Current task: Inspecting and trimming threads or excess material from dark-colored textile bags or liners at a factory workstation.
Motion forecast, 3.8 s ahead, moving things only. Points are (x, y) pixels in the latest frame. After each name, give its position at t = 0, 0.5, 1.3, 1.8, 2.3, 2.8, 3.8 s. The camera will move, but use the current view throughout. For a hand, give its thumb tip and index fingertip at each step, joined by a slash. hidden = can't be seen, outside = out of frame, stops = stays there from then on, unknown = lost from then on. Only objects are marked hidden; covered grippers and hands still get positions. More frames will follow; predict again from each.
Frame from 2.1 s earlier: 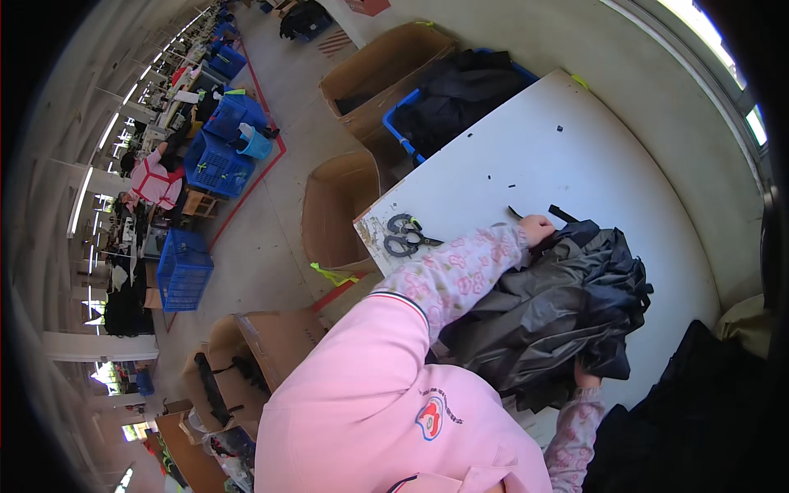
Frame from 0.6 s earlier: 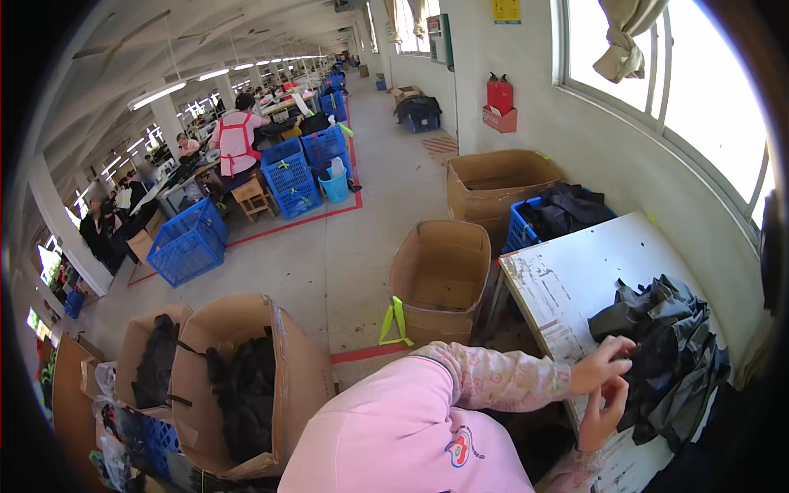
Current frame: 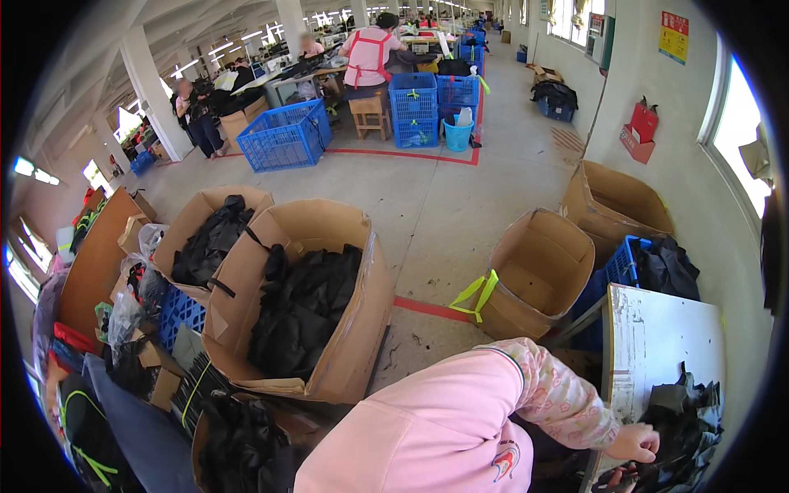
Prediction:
black scissors with grey handles: (620, 477) hidden hidden hidden hidden outside outside
olive and black fabric bag: hidden hidden (668, 450) outside (588, 481) (629, 452) (579, 443)
olive and black fabric bag: hidden hidden hidden outside (665, 472) (646, 459) (646, 459)
left hand: (646, 462)/(651, 452) (627, 463)/(663, 439) (669, 430)/(681, 418) outside (597, 451)/(600, 452) (560, 470)/(566, 481) (595, 342)/(602, 341)

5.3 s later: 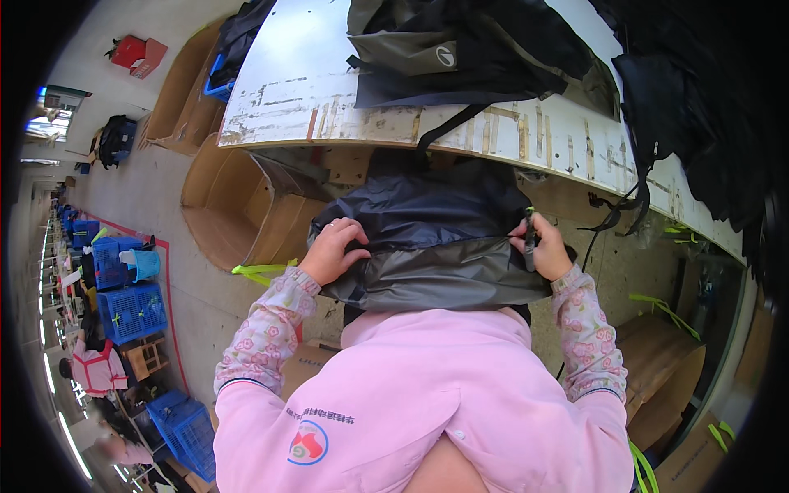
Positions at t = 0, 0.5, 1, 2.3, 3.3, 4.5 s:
black scissors with grey handles: (530, 237) (566, 216) (563, 217) (440, 217) (475, 219) (590, 191)
olive and black fabric bag: (432, 244) (430, 250) (434, 252) (414, 258) (419, 252) (452, 212)
left hand: (367, 256)/(364, 241) (355, 223)/(352, 221) (367, 258)/(364, 242) (376, 238)/(371, 229) (373, 240)/(369, 231) (338, 233)/(348, 218)
right hand: (519, 241)/(523, 232) (540, 246)/(549, 233) (542, 247)/(551, 234) (460, 258)/(470, 211) (479, 244)/(497, 211) (567, 220)/(581, 211)

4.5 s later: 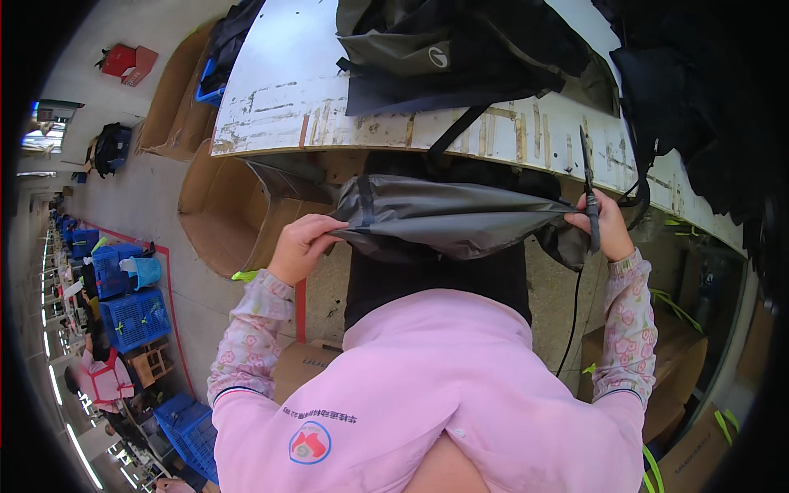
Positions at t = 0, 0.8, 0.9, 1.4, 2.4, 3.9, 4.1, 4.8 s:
black scissors with grey handles: (589, 191) (571, 193) (583, 190) (542, 230) (590, 102) hidden (525, 29) (534, 180)
olive and black fabric bag: (450, 217) (430, 209) (444, 210) (437, 224) (218, 189) (261, 212) stops
olive and black fabric bag: (469, 55) (469, 55) (469, 55) (469, 55) (467, 52) (508, 93) (451, 173) (431, 214)
left hand: (335, 241)/(344, 226) (308, 246)/(309, 214) (343, 247)/(342, 217) (337, 204)/(344, 216) (148, 230)/(140, 223) (603, 246)/(583, 123) (355, 189)/(373, 183) (343, 192)/(330, 174)
right hand: (567, 220)/(581, 211) (564, 213)/(578, 201) (569, 209)/(585, 199) (532, 239)/(537, 228) (572, 103)/(588, 95) unknown

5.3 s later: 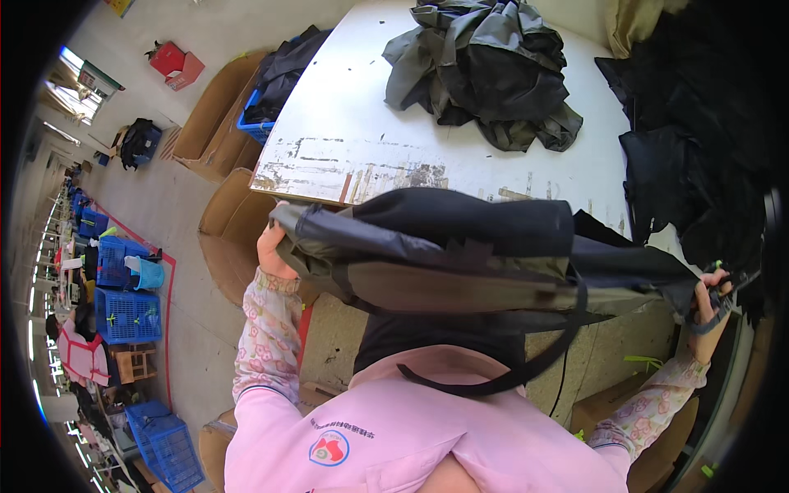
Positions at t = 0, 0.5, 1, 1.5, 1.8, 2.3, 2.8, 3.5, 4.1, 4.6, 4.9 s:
black scissors with grey handles: (724, 298) (584, 218) (583, 220) (593, 222) (592, 223) (582, 219) (483, 207) (481, 210) (557, 278) (539, 278) (550, 277)
olive and black fabric bag: (475, 261) (498, 233) (481, 232) (491, 239) (476, 244) (466, 242) (455, 249) (452, 256) (472, 214) (471, 217) (476, 226)
left hand: (279, 223)/(293, 203) (408, 191)/(405, 164) (373, 150)/(373, 149) (413, 192)/(413, 185) (398, 182)/(399, 187) (403, 215)/(403, 193) (413, 217)/(419, 201) (419, 230)/(428, 213) (456, 259)/(460, 250) (497, 277)/(504, 269) (508, 295)/(512, 287)
right hand: (700, 282)/(708, 274) (584, 230)/(590, 216) (567, 236)/(577, 224) (572, 235)/(583, 230) (571, 241)/(582, 236) (565, 237)/(577, 226) (500, 237)/(514, 200) (502, 238)/(515, 208) (549, 285)/(554, 275) (524, 286)/(533, 276) (530, 294)/(543, 287)

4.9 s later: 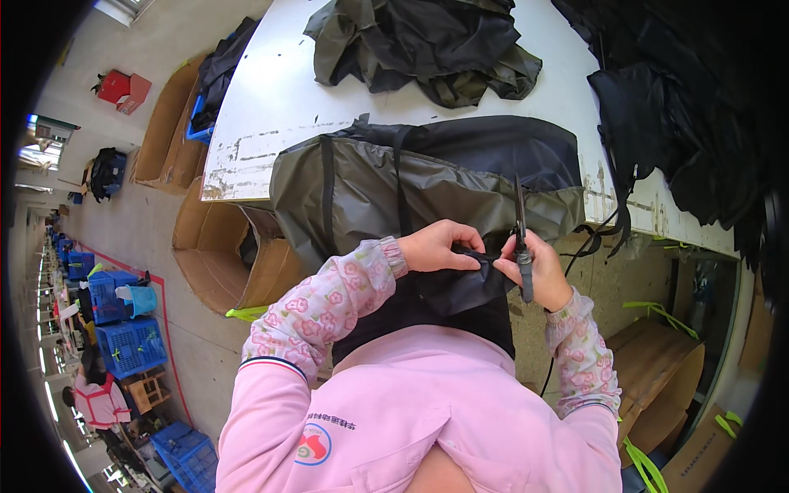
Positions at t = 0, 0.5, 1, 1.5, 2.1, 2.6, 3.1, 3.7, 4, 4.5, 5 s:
black scissors with grey handles: (521, 244) (516, 264) (513, 264) (519, 269) (507, 256) (509, 253) (505, 252) (517, 245) (521, 247) (424, 245) (421, 250)
olive and black fabric bag: (429, 197) (425, 200) (428, 197) (427, 199) (415, 209) (382, 212) (377, 216) (398, 213) (405, 212) (386, 227) (378, 227)
left hand: (475, 269)/(480, 258) (475, 266)/(477, 258) (475, 264)/(476, 259) (474, 265)/(477, 259) (307, 261)/(300, 261) (276, 267)/(293, 247) (273, 258)/(289, 236) (347, 288)/(346, 262) (349, 282)/(356, 269) (358, 274)/(367, 257) (360, 279)/(371, 263)
right hand: (500, 266)/(514, 255) (527, 295)/(550, 264) (527, 297)/(550, 269) (526, 298)/(550, 275) (498, 261)/(504, 251) (499, 259)/(507, 253) (498, 259)/(504, 253) (511, 257)/(516, 250) (514, 258)/(519, 249) (444, 275)/(455, 227) (443, 283)/(453, 242)

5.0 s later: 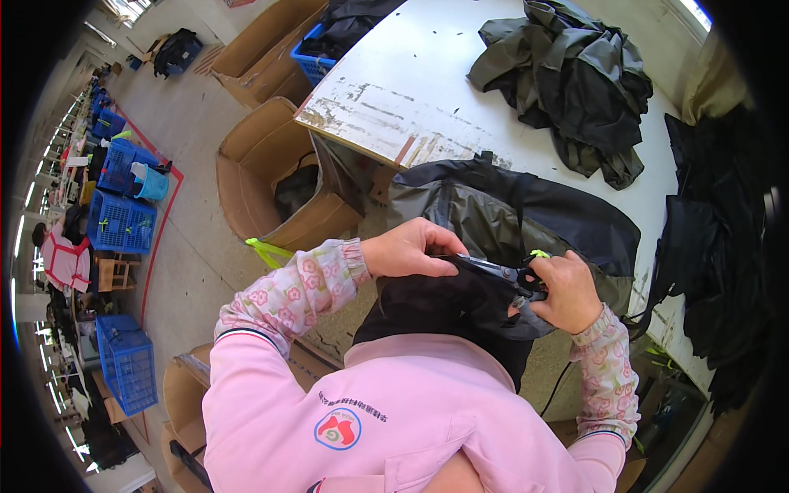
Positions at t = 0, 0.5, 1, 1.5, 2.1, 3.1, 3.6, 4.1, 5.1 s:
black scissors with grey handles: (512, 275) (513, 246) (489, 247) (499, 255) (617, 70) (580, 314) (578, 272) (554, 281) (607, 275)
olive and black fabric bag: (505, 240) (484, 235) (487, 233) (488, 235) (262, 169) (329, 191) hidden hidden hidden
olive and black fabric bag: hidden hidden hidden hidden (585, 103) (564, 250) (498, 229) (512, 235) (527, 270)
left hand: (453, 276)/(466, 266) (407, 238)/(420, 225) (418, 242)/(431, 229) (410, 242)/(422, 230) (220, 150)/(214, 142) (447, 237)/(462, 216) (375, 155)/(374, 137) (471, 171)/(473, 162) (458, 207)/(463, 191)
right hand: (517, 310)/(541, 280) (505, 291)/(532, 249) (491, 291)/(510, 243) (501, 282)/(520, 258) (607, 88)/(619, 82) (559, 320)/(573, 305) (564, 280)/(576, 269) (553, 291)/(564, 278) (591, 295)/(615, 282)

